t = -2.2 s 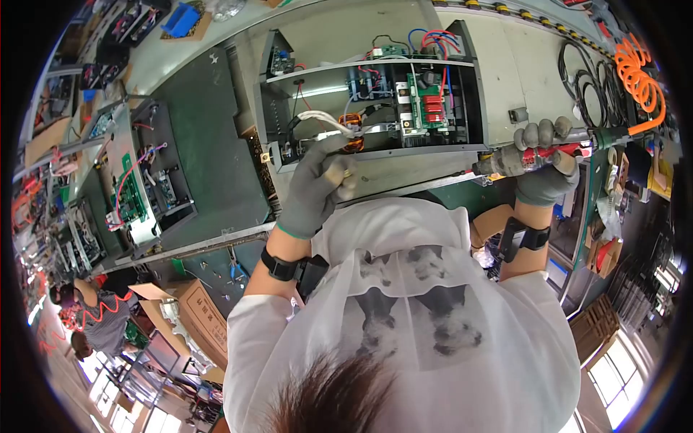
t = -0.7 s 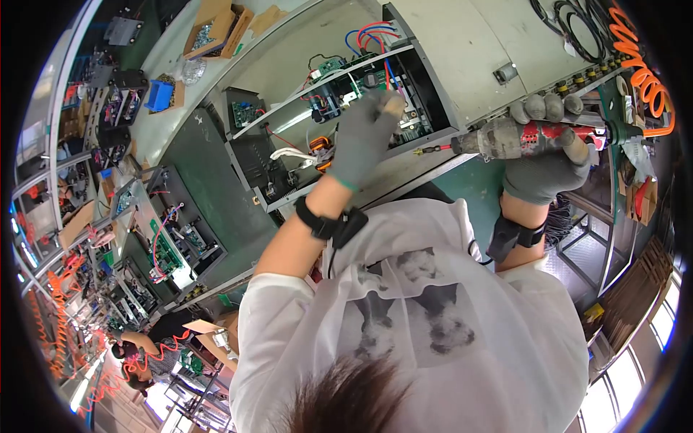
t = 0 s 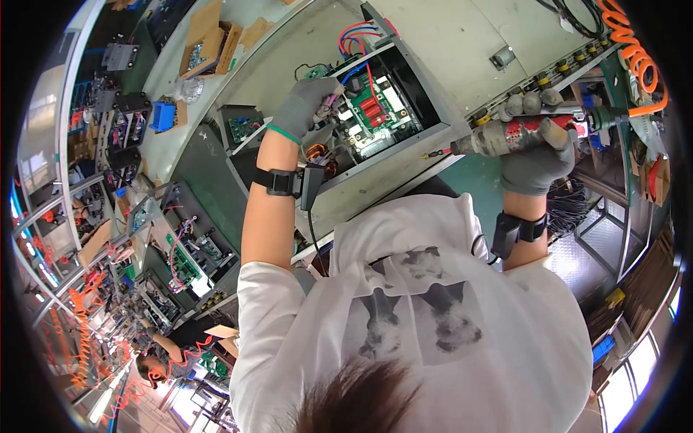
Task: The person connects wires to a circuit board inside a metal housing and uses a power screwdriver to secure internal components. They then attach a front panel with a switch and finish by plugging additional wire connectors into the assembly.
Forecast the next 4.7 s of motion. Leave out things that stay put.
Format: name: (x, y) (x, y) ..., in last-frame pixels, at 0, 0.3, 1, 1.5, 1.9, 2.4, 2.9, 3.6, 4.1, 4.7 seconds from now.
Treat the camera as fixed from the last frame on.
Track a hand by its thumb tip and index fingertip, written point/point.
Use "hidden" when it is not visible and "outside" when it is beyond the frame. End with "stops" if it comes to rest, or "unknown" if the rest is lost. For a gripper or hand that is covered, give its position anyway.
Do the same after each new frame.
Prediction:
red pneumatic screwdriver: (518, 132) (487, 117) (474, 106) (463, 92) (416, 65) (376, 71) (354, 93) (316, 118) (307, 117) (321, 124)
blue wire: (352, 74) (362, 78) (365, 73) (355, 76) (347, 78) (343, 79) (347, 78) (342, 81) stops
left hand: (344, 88)/(340, 100) (361, 98)/(355, 101) (351, 110)/(354, 96) (342, 113)/(353, 106) (332, 111)/(341, 103) (332, 112)/(336, 100) (328, 113)/(331, 104) (325, 118)/(329, 112) (325, 119)/(328, 113) (266, 212)/(263, 211)
right hand: (549, 133)/(549, 99) (509, 109)/(503, 75) (495, 94)/(489, 66) (483, 79)/(472, 49) (421, 58)/(411, 24) (361, 78)/(354, 47) (330, 110)/(320, 86) (305, 129)/(295, 102) (303, 129)/(287, 107) (326, 118)/(292, 82)

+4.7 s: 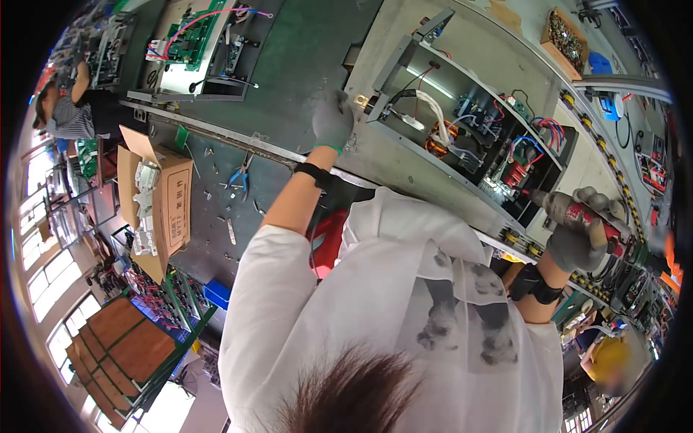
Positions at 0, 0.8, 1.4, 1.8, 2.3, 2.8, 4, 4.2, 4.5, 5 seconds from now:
red pneumatic screwdriver: (585, 219) (596, 260) (595, 269) (595, 270) (595, 277) (595, 280) (585, 270) (589, 262) (591, 240) (586, 233)
left hand: (346, 101)/(342, 96) (481, 179)/(488, 172) (538, 199)/(535, 198) (542, 205)/(543, 197) (553, 224)/(557, 214) (572, 216)/(563, 209) (539, 175)/(530, 162) (541, 169)/(532, 159) (543, 163)/(538, 161) (545, 164)/(539, 164)
right hand: (595, 230)/(610, 203) (621, 286)/(630, 260) (612, 299)/(624, 281) (607, 301)/(621, 287) (607, 298)/(617, 285) (605, 302)/(614, 288) (597, 279)/(604, 268) (598, 269)/(606, 258) (599, 240)/(607, 234) (596, 235)/(601, 230)

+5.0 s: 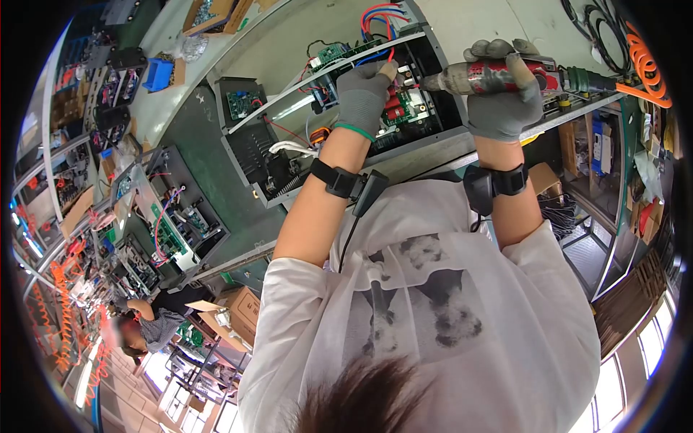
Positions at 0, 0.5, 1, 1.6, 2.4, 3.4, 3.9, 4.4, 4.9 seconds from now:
red pneumatic screwdriver: (498, 77) (483, 85) (465, 92) (454, 83) (419, 75) outside (494, 130) (535, 172) (574, 198)
metal housing with circuit boards: (338, 110) (338, 110) (338, 110) (338, 110) (338, 110) (328, 115) (305, 141) (356, 130) (508, 57)
gray conveyor pallet: (292, 43) (292, 43) (292, 43) (292, 43) (292, 43) (292, 43) (292, 43) (322, 52) (418, 5)
red wire: (391, 55) (395, 59) (393, 50) (402, 54) (400, 45) (409, 56) hidden hidden hidden
left hand: (396, 66)/(397, 71) (399, 75)/(388, 65) (397, 69)/(386, 68) (397, 72)/(386, 68) (389, 73)/(379, 65) (238, 154)/(237, 152) (256, 204)/(243, 197) (302, 186)/(290, 179) (417, 144)/(413, 109)
right hand: (512, 63)/(516, 44) (461, 75)/(482, 51) (423, 86)/(440, 62) (411, 78)/(429, 50) (385, 75)/(393, 42) (411, 3)/outside (459, 135)/(475, 118) (505, 166)/(520, 157) (552, 177)/(561, 173)

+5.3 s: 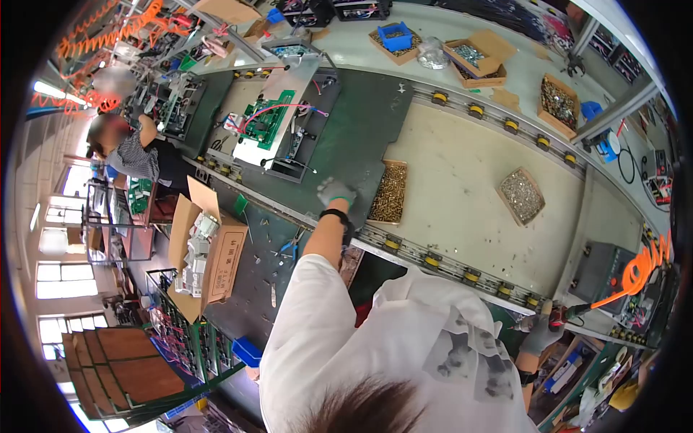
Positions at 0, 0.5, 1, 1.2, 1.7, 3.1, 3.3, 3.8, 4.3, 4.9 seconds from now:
red pneumatic screwdriver: (558, 317) (535, 274) (523, 272) (527, 277) (538, 297) (536, 300) (536, 299) (531, 289) (525, 292) (522, 291)
metal housing with circuit boards: (279, 114) (290, 120) (381, 141) (439, 155) (505, 182) (512, 193) (511, 191) stops
dark green conveyor pallet: (330, 141) (344, 151) (416, 182) (440, 192) (496, 219) (520, 233) stops
white circuit breaker switch: (233, 122) (233, 122) (233, 122) (233, 122) (233, 122) (498, 233) (493, 245) (485, 231) (484, 236) (487, 243)
left hand: (353, 193)/(333, 182) (355, 217)/(331, 196) (434, 260)/(424, 246) (418, 264)/(415, 263) (435, 183)/(440, 185) (501, 244)/(532, 228) (490, 248)/(515, 241) (489, 251)/(512, 239) (485, 272)/(512, 245) (475, 273)/(513, 251)
right hand: (549, 303)/(555, 303) (514, 272)/(526, 261) (501, 274)/(513, 263) (503, 280)/(517, 260) (515, 296)/(538, 270) (513, 300)/(532, 279) (515, 296)/(529, 280) (511, 289)/(525, 275) (499, 292)/(535, 277) (502, 286)/(528, 279)

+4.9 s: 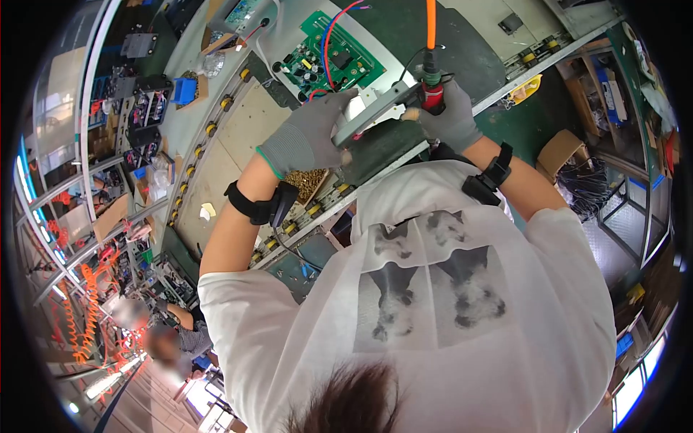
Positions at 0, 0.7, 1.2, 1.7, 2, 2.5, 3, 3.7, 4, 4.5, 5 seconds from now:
red pneumatic screwdriver: (432, 94) (488, 86) (342, 168) (297, 232) (312, 206) (319, 201) (328, 214) (380, 232) (404, 246) (424, 266) (422, 269)
white circuit breaker switch: (355, 108) (336, 104) (375, 108) stops
left hand: (348, 150)/(355, 91) (356, 141)/(342, 89) (339, 202)/(315, 165) (275, 227)/(270, 220) (234, 178)/(224, 176) (266, 191)/(263, 185) (268, 197)/(263, 192) (248, 205)/(249, 199) (298, 213)/(310, 213) (356, 231)/(375, 225) (366, 238)/(369, 226)
right hand: (404, 117)/(423, 79) (478, 82)/(474, 50) (393, 212)/(421, 187) (314, 253)/(308, 218) (317, 242)/(323, 213) (317, 235)/(335, 217) (325, 246)/(344, 221) (380, 265)/(395, 242) (401, 279)/(418, 257) (416, 297)/(433, 273) (417, 299)/(432, 275)

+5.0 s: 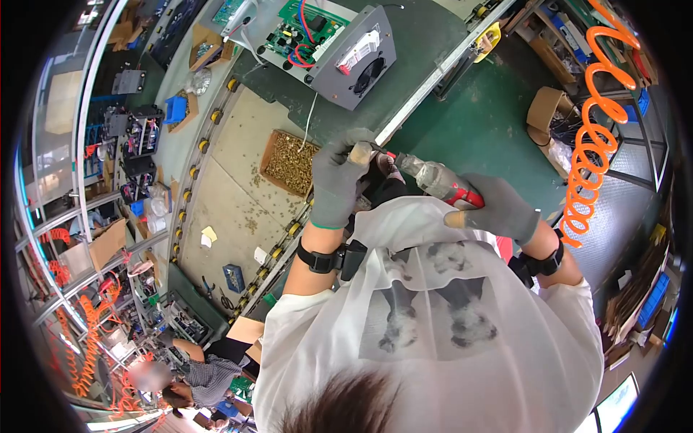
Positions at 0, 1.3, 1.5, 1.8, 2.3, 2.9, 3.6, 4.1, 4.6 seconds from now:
red pneumatic screwdriver: (444, 184) (437, 132) (423, 121) (411, 112) (407, 108) (406, 103) (401, 101) (455, 138) (445, 154)
left hand: (368, 144)/(370, 137) (334, 79)/(326, 56) (338, 77)/(332, 59) (336, 76)/(333, 56) (332, 76)/(327, 55) (330, 76)/(328, 54) (328, 76)/(328, 54) (295, 99)/(298, 99) (364, 123)/(375, 122)
right hand: (451, 219)/(458, 194) (440, 157)/(448, 157) (424, 148)/(430, 150) (411, 137)/(415, 139) (408, 133)/(410, 137) (403, 121)/(406, 137) (395, 118)/(406, 135) (451, 156)/(461, 160) (443, 183)/(453, 170)

